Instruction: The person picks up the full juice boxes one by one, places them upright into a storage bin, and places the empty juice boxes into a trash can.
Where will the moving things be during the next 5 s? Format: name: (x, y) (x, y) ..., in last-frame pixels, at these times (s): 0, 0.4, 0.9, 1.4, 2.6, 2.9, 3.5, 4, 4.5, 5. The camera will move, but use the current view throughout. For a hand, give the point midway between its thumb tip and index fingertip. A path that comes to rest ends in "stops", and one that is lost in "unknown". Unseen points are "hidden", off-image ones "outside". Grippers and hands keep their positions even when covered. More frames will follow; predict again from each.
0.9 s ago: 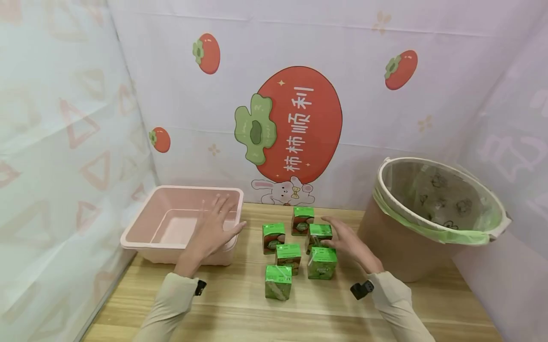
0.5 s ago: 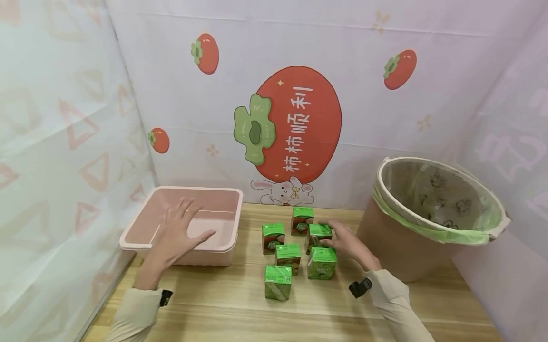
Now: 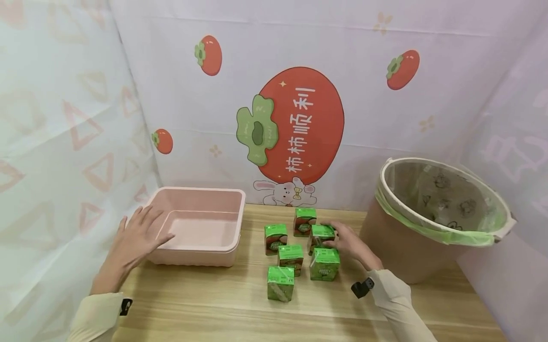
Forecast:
green and orange juice box: (321, 237) (322, 238) (322, 237) (320, 230) (262, 209) (244, 209) (217, 215) (213, 224) (208, 231) (205, 236)
right hand: (321, 234) (323, 233) (324, 234) (321, 223) (262, 200) (244, 200) (216, 207) (210, 217) (205, 227) (204, 236)

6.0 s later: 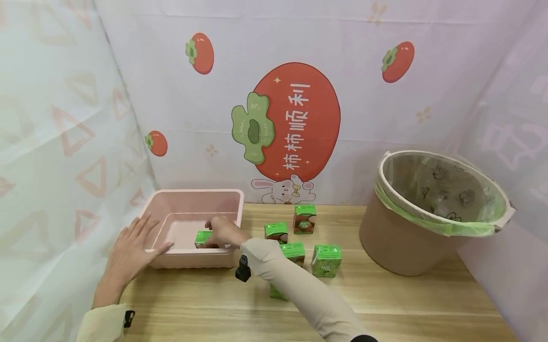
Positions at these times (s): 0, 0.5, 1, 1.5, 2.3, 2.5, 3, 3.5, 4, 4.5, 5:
green and red juice box: (277, 234) (277, 234) (277, 234) (277, 234) (276, 236) (276, 237) (277, 236) (275, 233) (269, 226) (260, 221) (248, 210)
right hand: (202, 238) (211, 226) (236, 218) (256, 223) (270, 233) (270, 234) (271, 233) (268, 228) (261, 220) (254, 213) (241, 203)

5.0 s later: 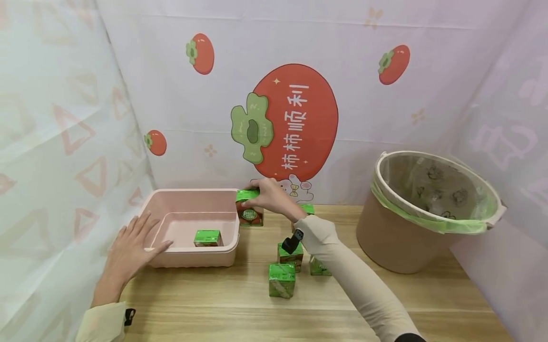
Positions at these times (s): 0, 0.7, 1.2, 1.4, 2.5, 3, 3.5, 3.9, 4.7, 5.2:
green and red juice box: (249, 208) (240, 200) (220, 202) (216, 206) (209, 219) (209, 223) stops
right hand: (241, 202) (231, 191) (211, 192) (207, 196) (203, 218) (204, 223) (203, 220) (205, 207) (230, 209) (249, 215)

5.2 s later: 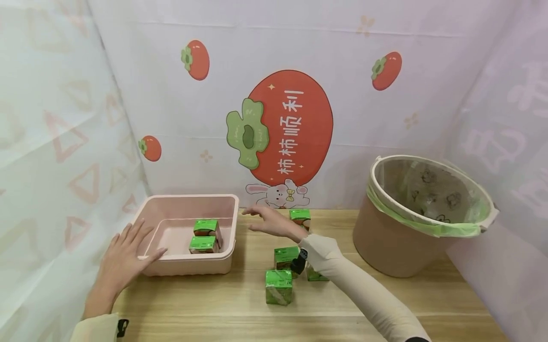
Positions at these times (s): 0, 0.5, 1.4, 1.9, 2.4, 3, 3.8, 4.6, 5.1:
green and orange juice box: (286, 258) (286, 258) (289, 261) (289, 261) (287, 259) (280, 249) (262, 232) (235, 216) (213, 214)
right hand: (245, 220) (265, 236) (283, 262) (284, 261) (282, 257) (276, 243) (259, 223) (229, 205) (205, 203)

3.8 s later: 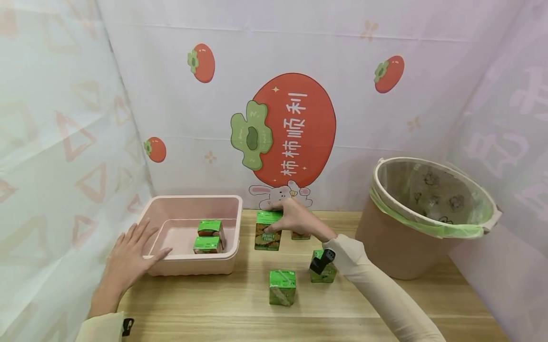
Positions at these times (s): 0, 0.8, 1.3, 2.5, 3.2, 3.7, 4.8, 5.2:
green and orange juice box: (268, 231) (241, 214) (220, 212) (178, 230) (175, 240) (175, 245) stops
right hand: (263, 223) (234, 205) (210, 203) (171, 222) (169, 239) (168, 248) (169, 248) (180, 238)

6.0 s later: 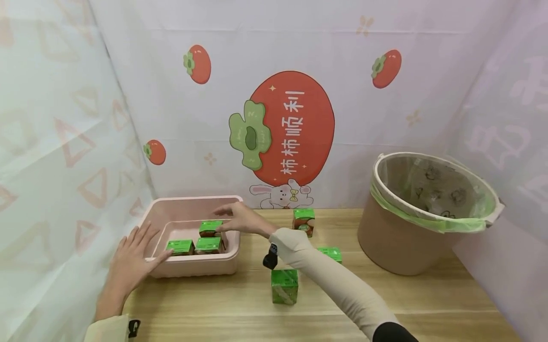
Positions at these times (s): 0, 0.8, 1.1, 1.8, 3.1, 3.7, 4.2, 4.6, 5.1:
green and red juice box: (304, 222) (304, 222) (304, 222) (302, 224) (303, 222) (299, 215) (289, 211) (276, 206) (261, 200)
right hand: (213, 223) (266, 215) (280, 212) (293, 212) (299, 215) (295, 209) (284, 200) (273, 195) (256, 189)

